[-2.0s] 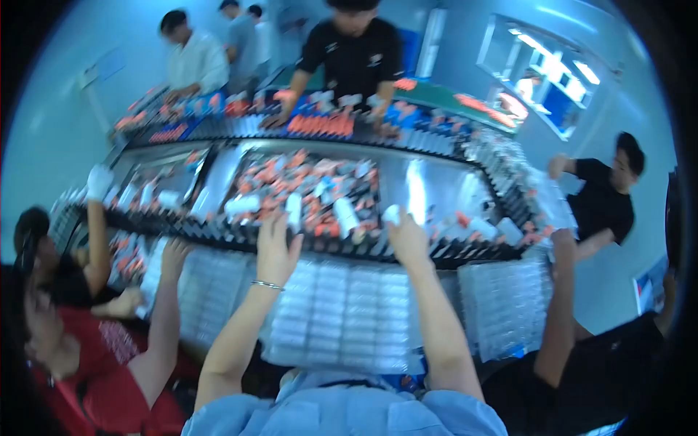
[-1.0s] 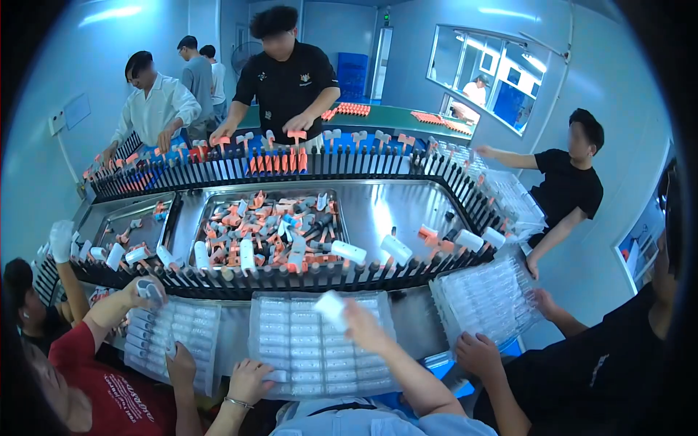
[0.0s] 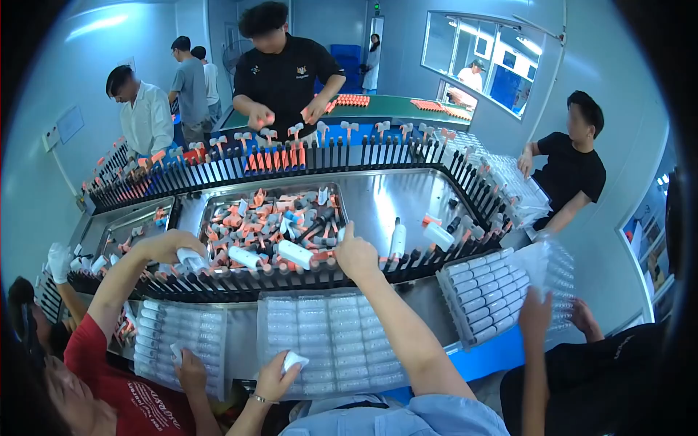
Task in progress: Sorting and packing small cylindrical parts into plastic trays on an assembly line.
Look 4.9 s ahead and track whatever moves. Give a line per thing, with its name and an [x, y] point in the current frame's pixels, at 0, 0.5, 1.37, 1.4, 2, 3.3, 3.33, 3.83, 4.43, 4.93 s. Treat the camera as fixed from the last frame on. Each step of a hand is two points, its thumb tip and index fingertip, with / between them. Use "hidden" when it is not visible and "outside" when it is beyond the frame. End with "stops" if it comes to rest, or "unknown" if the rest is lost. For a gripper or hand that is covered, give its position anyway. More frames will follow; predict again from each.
clear plastic tray: [330, 343] [330, 343] [330, 343] [330, 343] [330, 343] [363, 352] [368, 351] [523, 372] hidden hidden
white plastic shell: [342, 235] [201, 270] [201, 270] [201, 270] hidden hidden hidden hidden hidden hidden
white plastic shell: [293, 362] [350, 318] [350, 244] [346, 243] [276, 249] hidden hidden hidden hidden hidden
left hand: [298, 366]/[288, 352] [353, 316]/[351, 307] [354, 249]/[343, 245] [350, 249]/[337, 244] [283, 251]/[266, 249] [272, 336]/[280, 342] [277, 336]/[286, 344] [341, 331]/[342, 333] [347, 325]/[348, 319] [319, 323]/[314, 311]
right hand: [339, 247]/[352, 223] [401, 320]/[411, 305] [396, 356]/[401, 354] [397, 356]/[401, 355] [401, 364]/[405, 365] [456, 363]/[448, 359] [462, 363]/[453, 359] [578, 423]/[586, 408] unknown

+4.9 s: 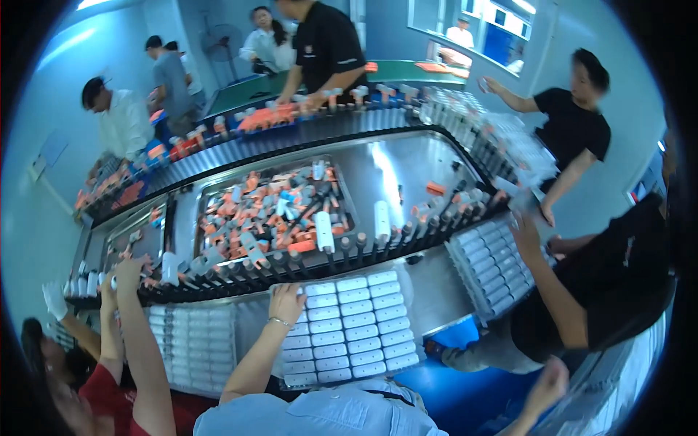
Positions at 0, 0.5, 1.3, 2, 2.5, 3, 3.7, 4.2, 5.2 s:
white plastic shell: [300, 292] [305, 297] [268, 219] [149, 286] [149, 286] [149, 286] [149, 286] hidden hidden
white plastic shell: hidden hidden [360, 286] [203, 261] [133, 284] [133, 284] [133, 284] [133, 284] hidden
white plastic shell: hidden hidden hidden hidden [295, 298] [300, 228] [240, 246] [240, 246] hidden
white plastic shell: hidden hidden hidden hidden hidden [378, 283] [282, 210] [240, 241] hidden
left hand: [304, 297]/[299, 284] [308, 290]/[302, 283] [287, 215]/[269, 221] [282, 305]/[280, 297] [301, 304]/[296, 293] [309, 226]/[294, 231] [278, 276]/[263, 265] [333, 302]/[331, 292] [338, 296]/[328, 285]
right hand: [551, 366]/[556, 357] [386, 281]/[384, 272] [381, 279]/[381, 266] [249, 250]/[252, 230] [371, 285]/[373, 281] [376, 292]/[380, 280] [280, 225]/[289, 213] [314, 299]/[309, 291] [389, 204]/[399, 198]

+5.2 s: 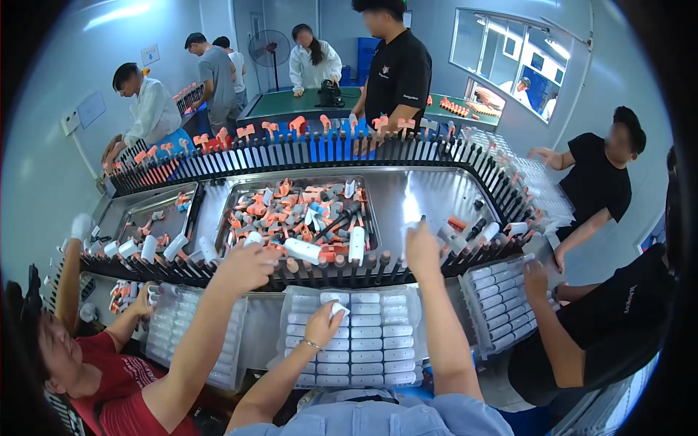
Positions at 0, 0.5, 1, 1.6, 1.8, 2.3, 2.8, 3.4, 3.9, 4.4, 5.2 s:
white plastic shell: [411, 230] [213, 252] [213, 252] [213, 252] [213, 252] [213, 252] hidden hidden hidden hidden hidden
white plastic shell: [338, 312] [352, 281] [331, 243] [285, 235] [259, 237] [200, 245] [200, 245] hidden hidden hidden hidden
white plastic shell: hidden hidden hidden [420, 290] [429, 254] [352, 240] [297, 245] [297, 245] [297, 245] hidden hidden
white plastic shell: hidden hidden hidden hidden hidden hidden [331, 285] [274, 266] [228, 247] [228, 247] hidden
white plastic shell: hidden hidden hidden hidden hidden hidden hidden [361, 291] [435, 236] [365, 233] [284, 243]
left hand: [344, 314]/[336, 301] [359, 274]/[351, 270] [339, 253]/[343, 232] [292, 239]/[279, 236] [265, 236]/[249, 223] [332, 301]/[335, 294] [329, 289]/[321, 281] [293, 229]/[282, 231] [297, 306]/[293, 299] [337, 320]/[336, 312] [361, 289]/[354, 265]
right hand: [410, 231]/[420, 227] [384, 307]/[384, 302] [391, 335]/[392, 327] [427, 286]/[429, 276] [433, 245]/[439, 242] [346, 248]/[359, 224] [359, 299]/[361, 290] [365, 291]/[371, 281] [429, 239]/[439, 226] [363, 241]/[375, 227] [366, 308]/[366, 303]

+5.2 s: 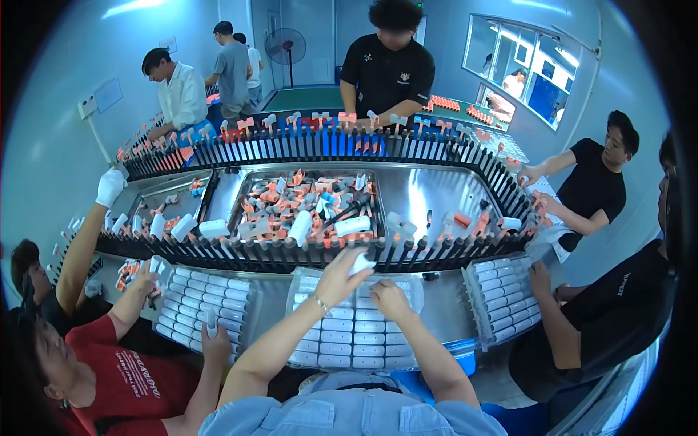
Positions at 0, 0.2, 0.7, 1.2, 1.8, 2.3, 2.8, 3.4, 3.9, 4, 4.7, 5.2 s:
white plastic shell: [361, 263] [375, 226] [319, 210] [269, 227] [269, 227] hidden hidden hidden hidden hidden hidden hidden
white plastic shell: hidden hidden [419, 260] [364, 212] [305, 223] [305, 223] [305, 223] hidden hidden hidden hidden hidden
white plastic shell: hidden hidden [366, 321] [370, 316] [358, 294] [378, 257] [359, 220] [225, 225] [225, 225] [225, 225] hidden hidden
white plastic shell: hidden hidden hidden hidden hidden hidden [398, 318] [425, 208] [360, 218] stops
white plastic shell: hidden hidden hidden hidden hidden hidden hidden hidden [341, 316] [343, 314] [382, 225] [327, 204]
left hand: [371, 273]/[365, 250] [378, 237]/[383, 217] [332, 221]/[319, 216] [372, 329]/[378, 313] [366, 301]/[355, 286] [378, 243]/[384, 249] [362, 231]/[352, 220] [328, 289]/[330, 281] [341, 322]/[339, 313] [342, 320]/[341, 309] [393, 215]/[378, 221] [348, 218]/[334, 213]
right hand: [372, 295]/[372, 290] [366, 293]/[369, 290] [418, 258]/[421, 259] [361, 225]/[371, 205] [397, 323]/[397, 313] [388, 326]/[391, 317] [390, 326]/[393, 316] [424, 215]/[433, 208] [367, 259]/[386, 234] [361, 299]/[364, 289] [361, 319]/[364, 311] [369, 307]/[374, 296]

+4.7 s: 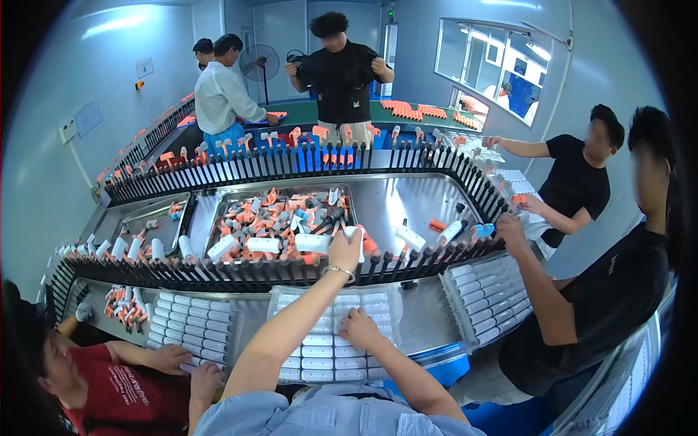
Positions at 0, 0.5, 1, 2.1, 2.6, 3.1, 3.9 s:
white plastic shell: [353, 239] [298, 222] [256, 249] hidden hidden hidden hidden
white plastic shell: hidden [345, 316] [412, 236] [326, 247] [326, 247] [326, 247] hidden
white plastic shell: hidden hidden hidden [357, 311] [375, 225] [329, 236] [237, 246]
white plastic shell: hidden hidden hidden hidden hidden [439, 273] [338, 242]
left hand: [362, 229]/[350, 236] [319, 234]/[306, 230] [329, 334]/[327, 324] [359, 322]/[351, 314] [383, 223]/[366, 228] [336, 239]/[321, 235] [297, 307]/[288, 294]
right hand: [341, 333]/[344, 325] [346, 321]/[351, 309] [406, 247]/[406, 229] [383, 353]/[384, 346] [377, 353]/[379, 343] [441, 283]/[445, 270] [380, 274]/[388, 247]

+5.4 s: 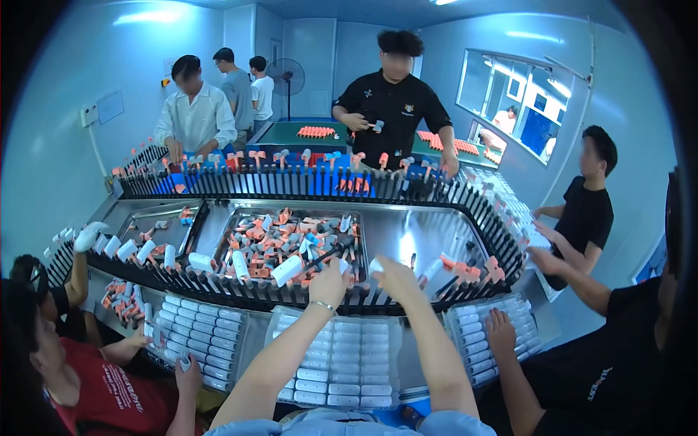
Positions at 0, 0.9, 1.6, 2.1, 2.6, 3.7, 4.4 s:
white plastic shell: [341, 266] [284, 268] hidden hidden hidden hidden hidden
white plastic shell: [376, 266] [336, 270] hidden hidden hidden hidden hidden
white plastic shell: hidden hidden [361, 276] [306, 258] hidden hidden hidden
white plastic shell: hidden [366, 390] [365, 389] [408, 340] [394, 264] hidden hidden
white plastic shell: hidden hidden hidden hidden hidden [341, 266] [259, 266]
white plastic shell: hidden hidden hidden hidden hidden [364, 368] [350, 260]
left hand: [347, 272]/[335, 264] [321, 381]/[323, 370] [368, 285]/[368, 268] [320, 263]/[303, 254] [300, 333]/[303, 324] [347, 269]/[333, 263] [288, 340]/[290, 333]
right hand: [375, 275]/[379, 257] [371, 396]/[372, 388] [364, 393]/[367, 385] [413, 350]/[415, 337] [402, 272]/[404, 264] [366, 376]/[376, 359] [355, 267]/[355, 254]

